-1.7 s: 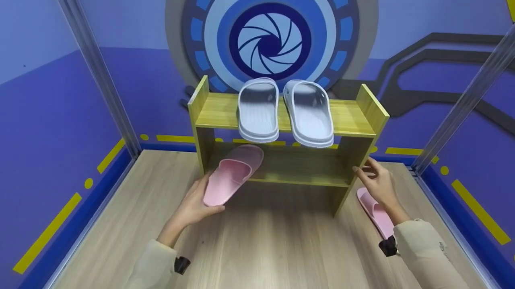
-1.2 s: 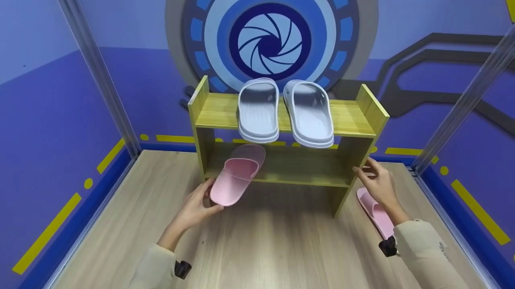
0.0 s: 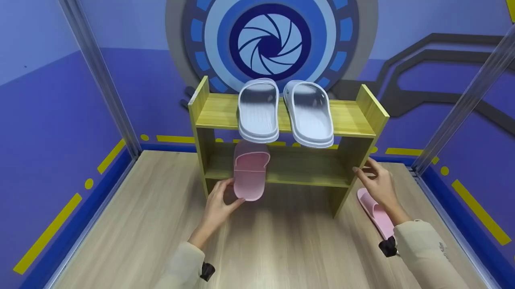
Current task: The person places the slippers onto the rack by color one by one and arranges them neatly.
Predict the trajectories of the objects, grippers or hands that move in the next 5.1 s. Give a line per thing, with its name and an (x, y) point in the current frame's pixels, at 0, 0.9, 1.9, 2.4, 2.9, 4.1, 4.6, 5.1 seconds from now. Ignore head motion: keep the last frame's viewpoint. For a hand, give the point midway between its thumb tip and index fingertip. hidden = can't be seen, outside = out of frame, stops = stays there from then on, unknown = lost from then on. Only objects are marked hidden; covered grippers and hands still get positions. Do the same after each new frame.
left hand: (244, 192) (219, 174) (207, 157) stops
right hand: (359, 165) (358, 166) (358, 166) (377, 167) (391, 190) (390, 224) (392, 223) (399, 222)

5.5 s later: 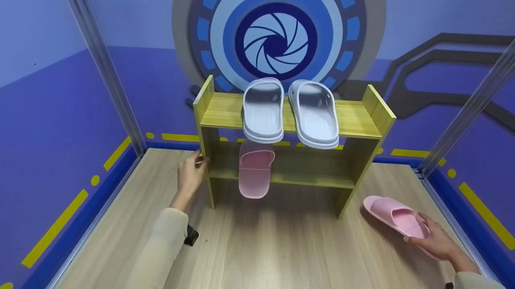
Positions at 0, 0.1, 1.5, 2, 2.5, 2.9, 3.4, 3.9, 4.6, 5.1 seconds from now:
pink slipper: (400, 222) (399, 222) (353, 222) (341, 203) (331, 189) (328, 180) (326, 175) (325, 176) (328, 180) (328, 180)
right hand: (413, 228) (412, 229) (372, 228) (360, 214) (348, 204) (342, 195) (336, 188) (335, 186) (344, 198) (352, 204)

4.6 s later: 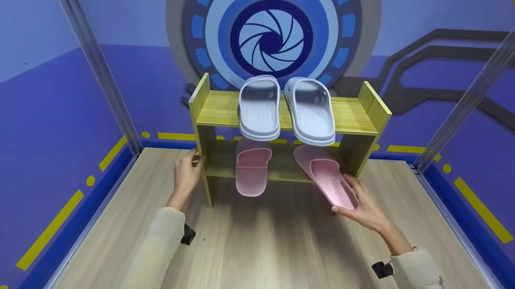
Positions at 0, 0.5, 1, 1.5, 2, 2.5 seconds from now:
pink slipper: (325, 177) (325, 177) (323, 176) (310, 172) (303, 169) (300, 167)
right hand: (342, 195) (349, 201) (344, 201) (327, 198) (317, 195) (313, 192)

